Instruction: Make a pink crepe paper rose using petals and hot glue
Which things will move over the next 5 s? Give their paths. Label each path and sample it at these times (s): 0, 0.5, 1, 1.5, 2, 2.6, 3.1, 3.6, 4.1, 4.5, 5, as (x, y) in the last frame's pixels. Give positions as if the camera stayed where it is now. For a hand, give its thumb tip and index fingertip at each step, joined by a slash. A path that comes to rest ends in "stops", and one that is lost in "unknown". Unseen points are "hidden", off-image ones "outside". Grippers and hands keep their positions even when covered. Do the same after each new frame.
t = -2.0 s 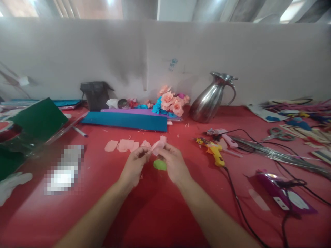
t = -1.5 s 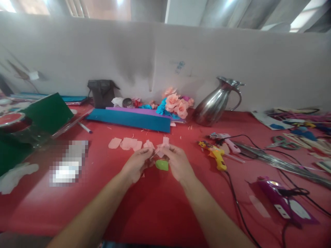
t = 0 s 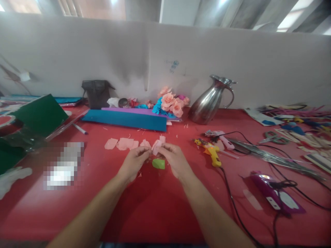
rolled pink crepe paper rose core: (156, 147) (156, 147) (156, 148) (154, 150) (153, 152) (155, 150) (155, 151) (154, 151) (154, 149) (155, 146) (148, 140)
left hand: (154, 150)/(153, 155) (153, 150)/(152, 156) (152, 150)/(153, 155) (153, 153)/(154, 156) (152, 154)/(150, 158) (152, 154)/(151, 155) (154, 153)/(154, 156) (154, 155)/(153, 157) (152, 152)/(153, 155) (152, 152)/(150, 156) (149, 147)/(147, 149)
right hand: (156, 148)/(155, 151) (156, 148)/(154, 152) (155, 150)/(153, 152) (155, 149)/(154, 153) (155, 151)/(154, 154) (156, 150)/(153, 152) (156, 150)/(154, 153) (155, 150)/(153, 153) (155, 149)/(152, 153) (156, 148)/(153, 150) (152, 152)/(150, 146)

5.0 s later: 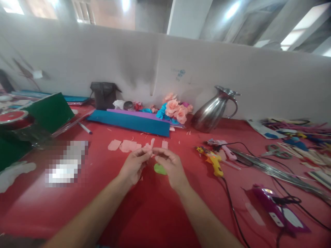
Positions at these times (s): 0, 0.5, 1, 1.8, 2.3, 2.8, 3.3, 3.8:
rolled pink crepe paper rose core: (152, 144) (151, 145) (149, 148) (146, 144) (146, 142) (142, 140) (142, 140) (145, 141)
left hand: (153, 151)/(151, 153) (152, 152)/(150, 152) (153, 154)/(151, 155) (151, 149)/(149, 151) (150, 146)/(150, 149) (147, 144)/(145, 147) (145, 144)/(142, 147) (147, 146)/(148, 149)
right hand: (156, 157)/(153, 151) (151, 158)/(149, 159) (154, 160)/(149, 160) (90, 170)/(69, 162) (88, 169)/(72, 166) (127, 150)/(129, 151) (143, 155)/(142, 154) (144, 153)/(144, 155)

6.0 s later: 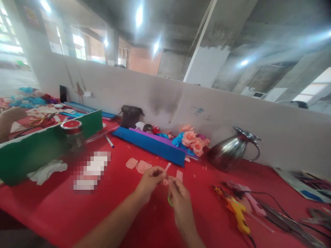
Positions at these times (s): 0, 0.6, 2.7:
rolled pink crepe paper rose core: (167, 169) (160, 166) hidden
left hand: (168, 173)/(167, 175) (167, 172)/(163, 176) (167, 192)/(168, 182)
right hand: (169, 178)/(166, 182) (166, 178)/(166, 181) (116, 165)/(104, 157)

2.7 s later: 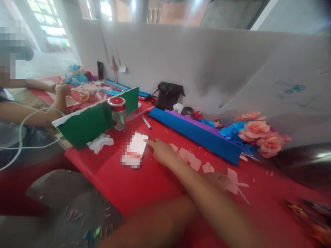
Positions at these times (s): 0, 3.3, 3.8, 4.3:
right hand: (157, 150)/(145, 140) (157, 155)/(144, 144) (157, 155)/(145, 143) (156, 160)/(142, 150)

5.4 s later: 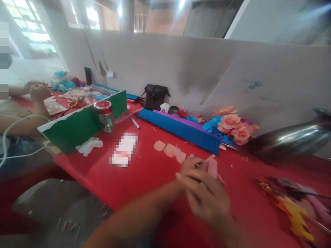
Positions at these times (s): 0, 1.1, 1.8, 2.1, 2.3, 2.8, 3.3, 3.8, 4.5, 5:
rolled pink crepe paper rose core: hidden (209, 162) (209, 162) (198, 148) (207, 158) (184, 150) (191, 153) (172, 143) (177, 143) (188, 151)
pink crepe paper petal: hidden hidden hidden hidden hidden hidden hidden hidden (185, 151) (193, 162)
right hand: (189, 181)/(176, 174) (209, 176)/(204, 177) (212, 175)/(205, 174) (235, 174)/(230, 175) (223, 184)/(219, 182) (198, 173)/(196, 169) (208, 173)/(202, 171) (207, 175)/(201, 173) (211, 202)/(212, 193) (237, 201)/(234, 203)

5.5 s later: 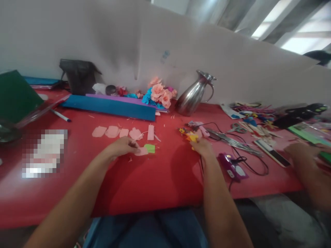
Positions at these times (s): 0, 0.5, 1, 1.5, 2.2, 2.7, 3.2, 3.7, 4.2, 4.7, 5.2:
rolled pink crepe paper rose core: (132, 133) (141, 143) (142, 146) (142, 146) (142, 146) (142, 146) (142, 146) (130, 125) (122, 124) (128, 120) (140, 127)
pink crepe paper petal: (142, 152) (139, 157) (139, 157) (139, 157) (139, 158) (139, 157) (139, 157) (141, 136) (136, 129) (148, 128) (143, 131)
yellow hot glue gun: (188, 141) (180, 148) (164, 154) (162, 154) (162, 150) (163, 156) (165, 156) (178, 137) (181, 138) stops
left hand: (140, 151)/(139, 151) (136, 156)/(137, 154) (140, 157)/(135, 153) (141, 158)/(136, 152) (140, 157)/(136, 151) (141, 158)/(137, 151) (139, 157)/(137, 151) (141, 137)/(137, 137) (135, 128)/(131, 131) (132, 127)/(134, 126) (135, 134)/(137, 124)

